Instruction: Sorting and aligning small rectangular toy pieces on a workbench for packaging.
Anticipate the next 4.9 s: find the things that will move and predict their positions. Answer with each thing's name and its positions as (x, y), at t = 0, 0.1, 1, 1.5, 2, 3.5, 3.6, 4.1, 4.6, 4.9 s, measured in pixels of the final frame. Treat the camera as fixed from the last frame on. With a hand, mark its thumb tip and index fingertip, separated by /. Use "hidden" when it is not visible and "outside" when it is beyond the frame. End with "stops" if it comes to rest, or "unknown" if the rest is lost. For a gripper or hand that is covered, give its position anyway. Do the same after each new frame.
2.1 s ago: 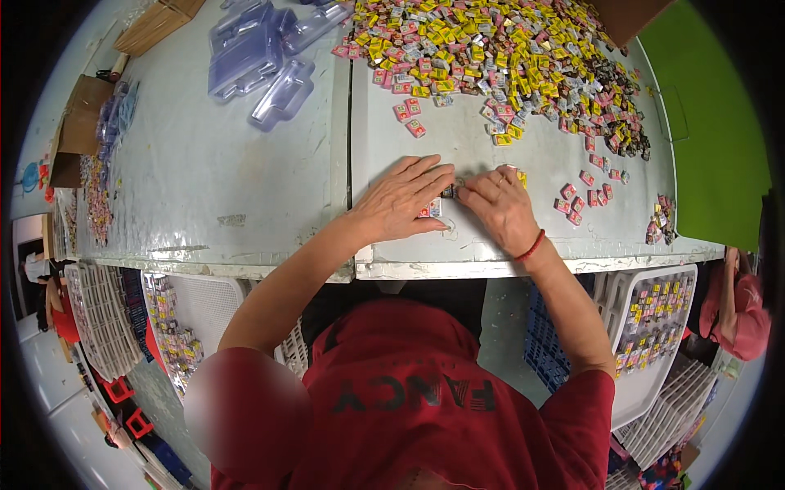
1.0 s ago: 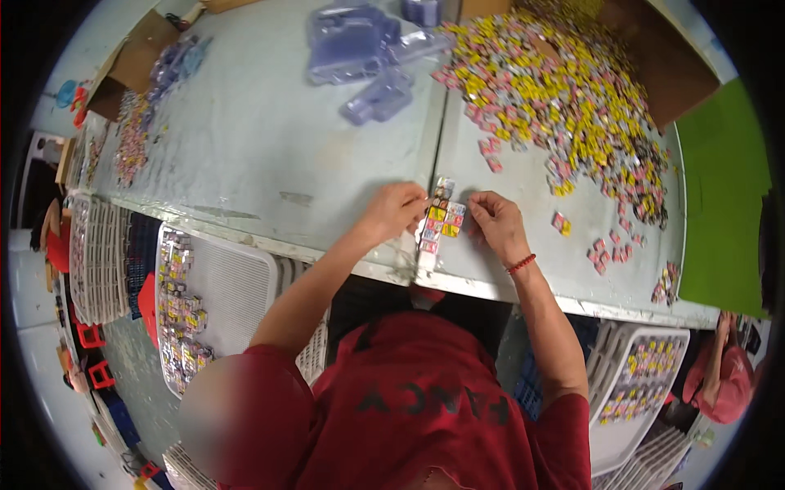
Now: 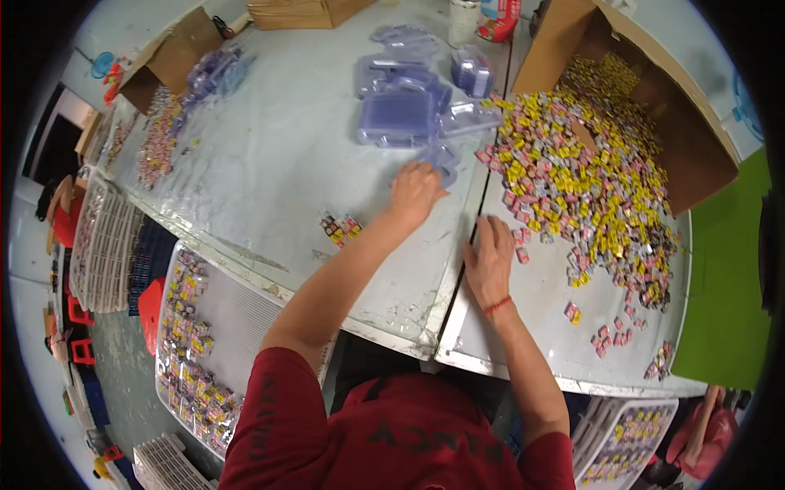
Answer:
clear plastic blister tray: hidden hidden (441, 169) (464, 209) (519, 322) stops
yellow rectangular toy piece: hidden hidden hidden hidden hidden (570, 260) (571, 261) (575, 258) (572, 257) (540, 297)
left hand: (442, 193)/(434, 184) (446, 194)/(435, 189) (445, 174)/(431, 171) (483, 212)/(479, 204) (549, 289)/(558, 275) (551, 274)/(555, 260) (560, 273)/(562, 260) (568, 266)/(573, 256) (568, 259)/(573, 254) (531, 297)/(538, 288)
right hand: (470, 244)/(479, 217) (474, 257)/(485, 234) (487, 254)/(493, 236) (507, 285)/(514, 271) (583, 292)/(592, 278) (586, 284)/(590, 274) (584, 286)/(588, 277) (577, 290)/(579, 281) (575, 288)/(579, 281) (553, 311)/(560, 303)

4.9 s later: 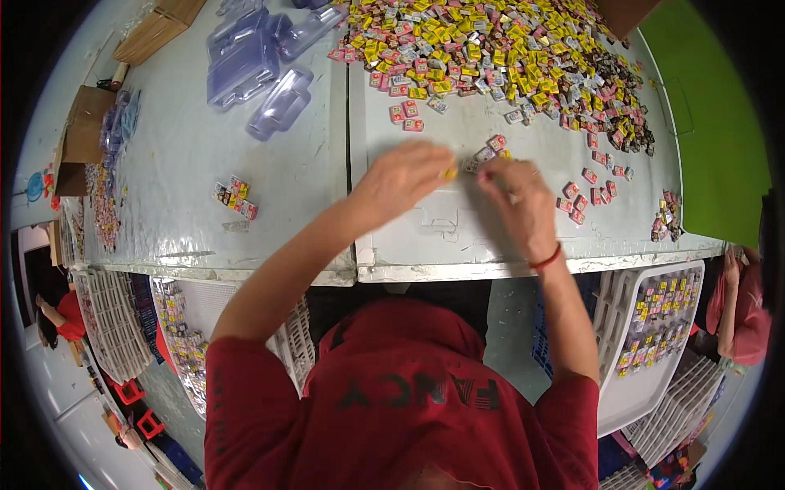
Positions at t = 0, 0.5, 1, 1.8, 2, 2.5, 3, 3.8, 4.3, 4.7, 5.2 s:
yellow rectangular toy piece: (450, 171) (428, 195) (424, 197) (416, 201) (416, 201) (416, 201) (416, 201) hidden hidden hidden hidden
pink rectangular toy piece: (483, 176) hidden hidden (428, 203) (428, 203) (428, 203) (428, 203) hidden hidden hidden hidden
brown rectangular toy piece: hidden hidden hidden hidden hidden hidden (453, 132) (443, 204) hidden hidden hidden
white-gray rectangular toy piece: hidden hidden hidden hidden hidden hidden (479, 134) (460, 200) hidden hidden hidden
left hand: (445, 176)/(449, 163) (420, 215)/(425, 199) (410, 216)/(420, 197) (461, 106)/(469, 92) (459, 118)/(466, 105) (456, 120)/(463, 104) (450, 147)/(458, 124) (442, 210)/(443, 198) (427, 209)/(431, 196) (428, 219)/(438, 192) (436, 237)/(449, 209)
right hand: (485, 183)/(488, 172) (441, 210)/(444, 199) (434, 217)/(436, 204) (485, 104)/(481, 92) (487, 122)/(485, 111) (479, 123)/(478, 112) (476, 141)/(483, 124) (465, 207)/(465, 192) (448, 213)/(446, 204) (443, 209)/(444, 200) (620, 142)/(625, 143)

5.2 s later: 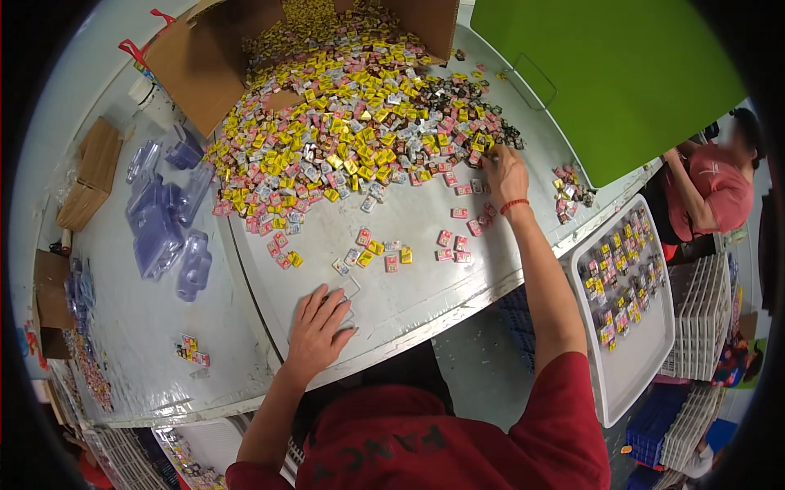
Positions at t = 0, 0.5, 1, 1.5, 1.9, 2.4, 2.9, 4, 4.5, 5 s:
black rectangular toy piece: hidden hidden (500, 148) (350, 291) (346, 282) (354, 280) (352, 285) (333, 304) (342, 293) (342, 293)
left hand: (350, 332)/(346, 306) (349, 332)/(343, 307) (343, 333)/(334, 307) (348, 320)/(327, 281) (352, 323)/(332, 287) (343, 301)/(351, 285) (347, 293)/(349, 275) (336, 315)/(322, 286) (347, 328)/(339, 292) (346, 332)/(339, 299)
right hand: (484, 156)/(490, 152) (491, 157)/(494, 152) (495, 153)/(490, 149) (358, 293)/(353, 275) (354, 285)/(355, 274) (360, 281)/(364, 273) (364, 278)/(366, 268) (349, 302)/(339, 287) (377, 282)/(364, 265) (460, 169)/(469, 170)

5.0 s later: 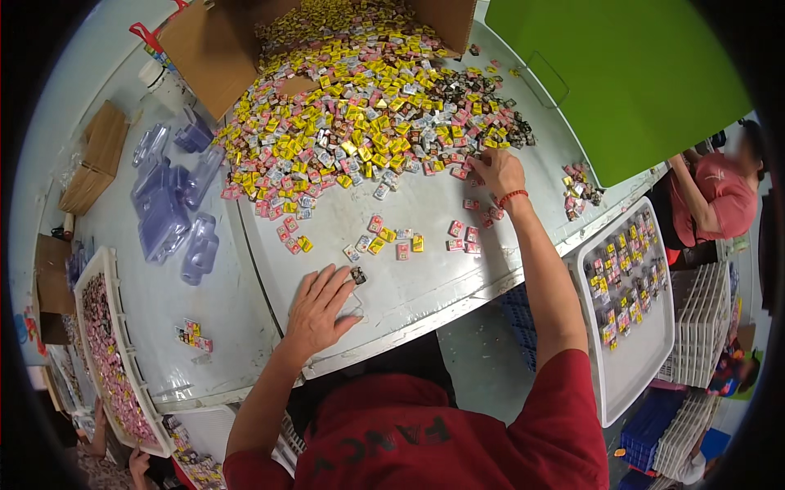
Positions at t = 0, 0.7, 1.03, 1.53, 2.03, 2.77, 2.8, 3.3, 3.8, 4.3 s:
shiny yellow rectangular toy piece: hidden hidden hidden (382, 231) (371, 247) (356, 269) (356, 269) (359, 280) stops
white rectangular toy piece: (351, 252) (351, 252) (351, 252) (351, 252) (351, 252) (351, 252) (351, 252) (351, 252) (343, 233) hidden
left hand: (354, 318)/(348, 284) (335, 309)/(322, 286) (359, 291)/(359, 274) (359, 300)/(353, 275) (318, 335)/(289, 300) (368, 304)/(351, 260) (368, 305)/(351, 260) (360, 283)/(346, 248) (354, 239)/(351, 224) (383, 231)/(387, 213)
right hand: (473, 161)/(482, 163) (475, 150)/(480, 138) (474, 151)/(479, 139) (402, 241)/(389, 230) (395, 238)/(383, 226) (365, 276)/(367, 273) (367, 275)/(368, 273) (407, 257)/(408, 248) (450, 232)/(449, 225) (438, 233)/(437, 223)

